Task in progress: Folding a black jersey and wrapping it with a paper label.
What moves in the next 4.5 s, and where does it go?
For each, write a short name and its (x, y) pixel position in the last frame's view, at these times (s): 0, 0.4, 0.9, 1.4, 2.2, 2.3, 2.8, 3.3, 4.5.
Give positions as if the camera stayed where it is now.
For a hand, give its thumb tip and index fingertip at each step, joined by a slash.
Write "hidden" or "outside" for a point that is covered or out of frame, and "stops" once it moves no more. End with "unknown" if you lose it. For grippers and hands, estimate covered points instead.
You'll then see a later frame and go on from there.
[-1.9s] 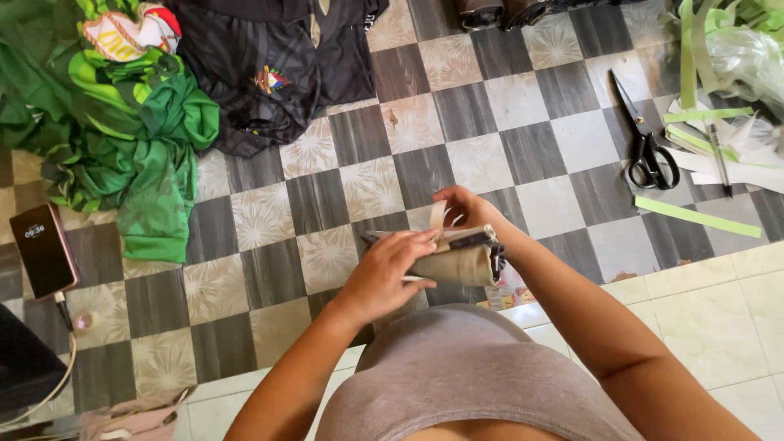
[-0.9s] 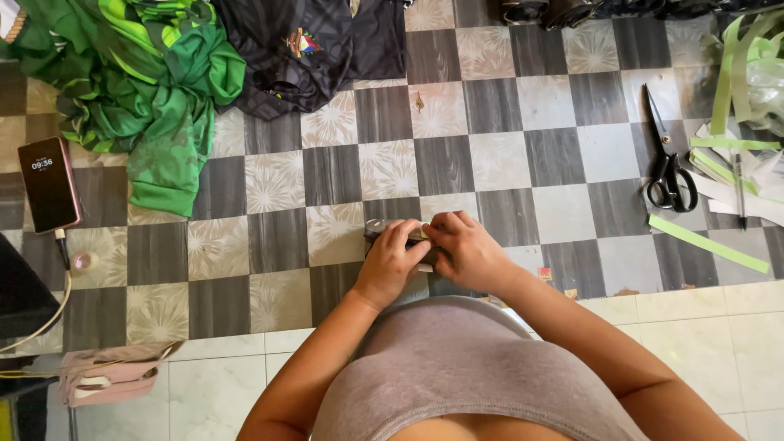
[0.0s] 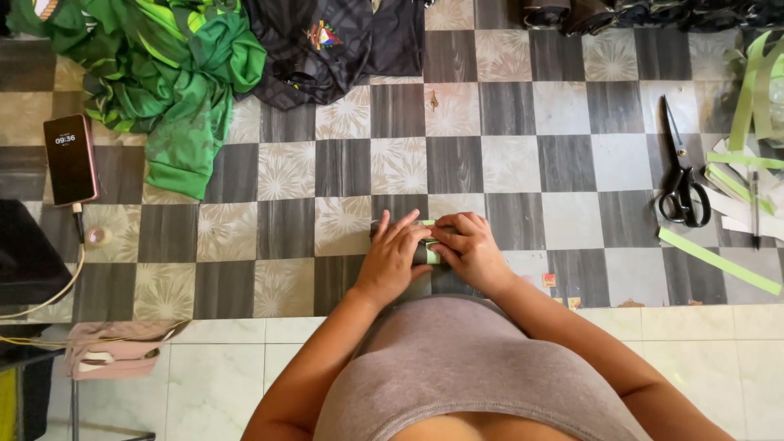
rolled olive-black jersey: (423, 243) (424, 245) (423, 245) (421, 249) (297, 270) (286, 266) (278, 267) (257, 275) (246, 275)
green paper band: (432, 247) (427, 240) (430, 246) (431, 250) (289, 272) (280, 266) (275, 270) (255, 277) (237, 276)
left hand: (429, 271)/(429, 233) (426, 269)/(427, 244) (431, 265)/(428, 245) (431, 266)/(425, 241) (327, 270)/(313, 252) (321, 264)/(308, 246) (330, 264)/(319, 246) (318, 276)/(305, 260) (301, 294)/(286, 274)
right hand: (432, 247)/(430, 235) (432, 253)/(434, 250) (433, 243)/(437, 239) (433, 243)/(435, 233) (323, 369)/(324, 372) (287, 382)/(287, 383) (156, 337)/(167, 334) (242, 386)/(239, 382) (309, 262)/(327, 282)

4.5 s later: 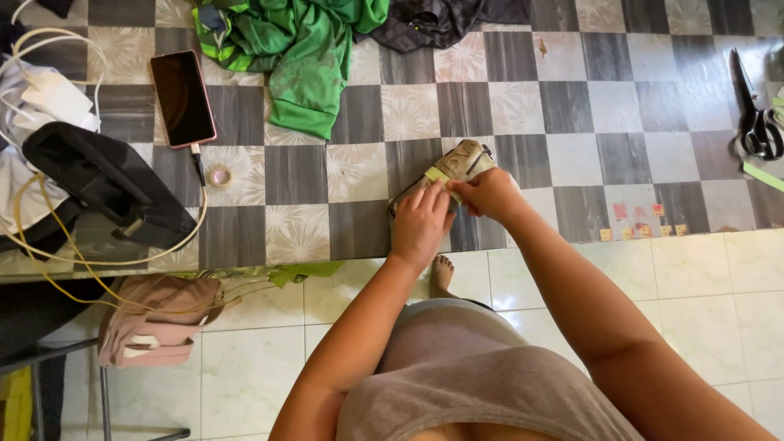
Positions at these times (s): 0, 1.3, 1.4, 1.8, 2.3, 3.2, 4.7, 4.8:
rolled olive-black jersey: (446, 175) (565, 124) (579, 124) (641, 41) outside outside stops
green paper band: (437, 176) (597, 112) (618, 110) (681, 17) outside outside stops
black DANSAL jersey: (441, 18) (441, 18) (441, 18) (441, 18) (441, 18) (495, 115) (538, 81) (520, 100)
left hand: (452, 215)/(446, 191) (565, 131)/(542, 123) (580, 111)/(554, 105) (633, 51)/(597, 41) (542, 68)/(520, 46) (609, 163)/(615, 163) outside (409, 20)/(396, 10)
right hand: (452, 186)/(467, 207) (572, 169)/(569, 131) (595, 164)/(594, 122) (651, 84)/(649, 71) outside (574, 95)/(564, 96) outside outside

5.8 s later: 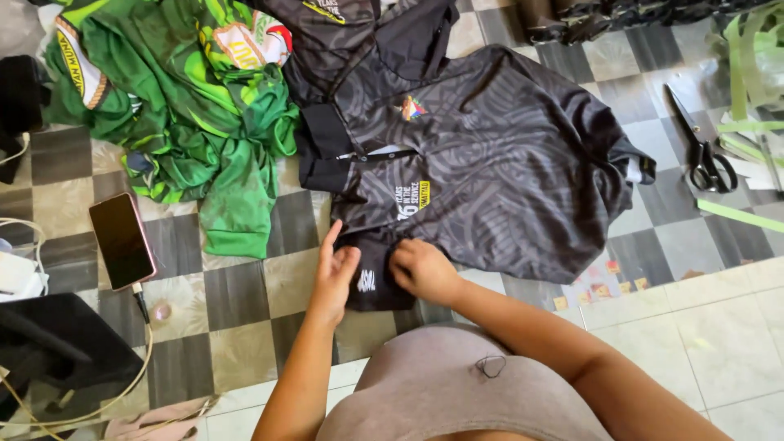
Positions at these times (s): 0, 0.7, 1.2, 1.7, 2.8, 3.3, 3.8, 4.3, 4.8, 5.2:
black DANSAL jersey: (472, 178) (496, 162) (507, 161) (490, 162) (481, 171) (468, 173) stops
pen: (772, 167) (772, 167) (772, 167) (772, 167) (772, 167) (772, 167) outside outside (773, 233) (777, 232)
green paper strip: (741, 216) (741, 216) (741, 216) (741, 216) (741, 216) (741, 216) (741, 216) (763, 228) outside outside
left hand: (352, 251)/(336, 225) (471, 270)/(428, 221) (451, 264)/(461, 255) (500, 269)/(474, 237) (490, 299)/(455, 266) (509, 248)/(481, 221) (689, 227)/(702, 186) (736, 280)/(741, 229) (725, 272)/(743, 231) (726, 272)/(743, 230)
right hand: (388, 273)/(397, 268) (460, 243)/(454, 237) (518, 209)/(510, 200) (501, 252)/(494, 246) (507, 285)/(495, 254) (740, 187)/(741, 177) outside (757, 207)/(760, 215) (735, 216)/(743, 231) (739, 215)/(746, 231)

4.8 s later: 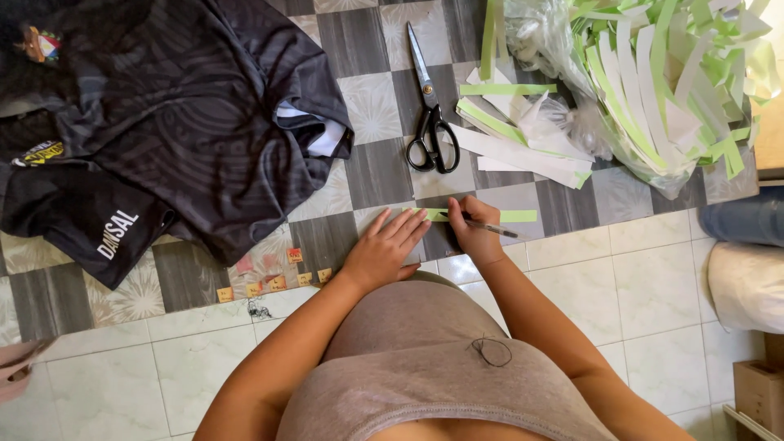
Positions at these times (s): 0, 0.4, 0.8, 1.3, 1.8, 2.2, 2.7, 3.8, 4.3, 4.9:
pen: (483, 224) (483, 224) (491, 224) (488, 226) (490, 224) (509, 225) (507, 224) (494, 224) stops
right hand: (450, 202)/(456, 220) (451, 202)/(455, 220) (461, 202)/(461, 221) (456, 205)/(459, 224) (459, 205)/(460, 223) (464, 205)/(464, 217) (467, 200)/(467, 213) (464, 202)/(468, 221) stops

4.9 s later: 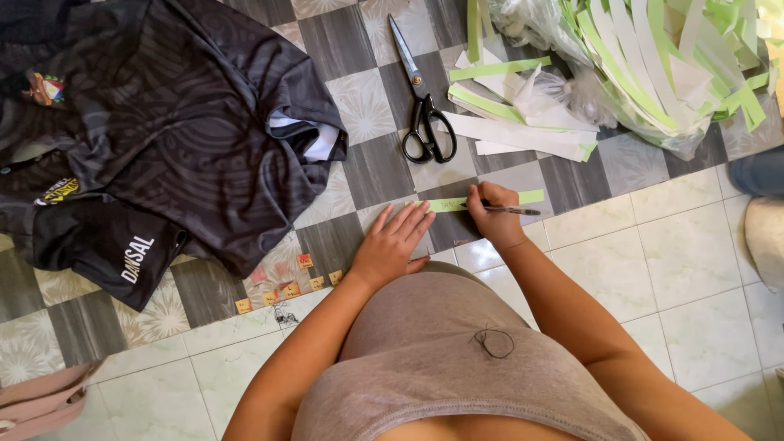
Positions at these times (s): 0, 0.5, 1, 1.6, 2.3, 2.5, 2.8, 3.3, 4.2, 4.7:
black DANSAL jersey: (159, 147) (159, 147) (159, 147) (159, 147) (146, 150) (149, 175) (120, 168) (120, 168) (116, 146) (145, 145)
pen: (507, 209) (507, 210) (561, 185) (533, 109) (527, 164) stops
left hand: (429, 256)/(435, 213) (427, 258)/(434, 214) (435, 265)/(440, 217) (331, 264)/(332, 262) (96, 286)/(97, 274) outside outside outside outside outside
right hand: (471, 188)/(477, 208) (471, 188)/(479, 209) (519, 162)/(512, 193) (533, 129)/(545, 125) (304, 186)/(311, 176) (304, 168)/(307, 169) (298, 115)/(302, 89) (262, 154)/(249, 123) outside outside

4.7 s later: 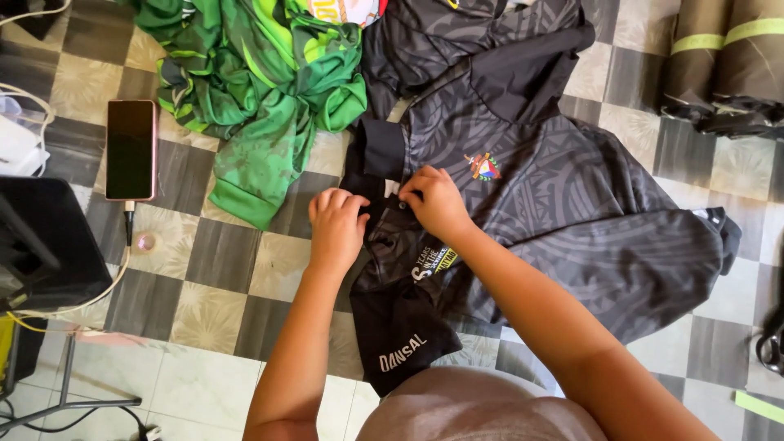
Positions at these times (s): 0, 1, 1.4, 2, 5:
black DANSAL jersey: (521, 220) (523, 226) (525, 230) (482, 235) (598, 297)
left hand: (367, 220)/(364, 205) (379, 296)/(388, 296) (400, 309)/(406, 307) (365, 290)/(340, 287) outside
right hand: (399, 197)/(402, 195) (470, 261)/(467, 264) (657, 398)/(605, 393) (630, 322)/(670, 313) outside

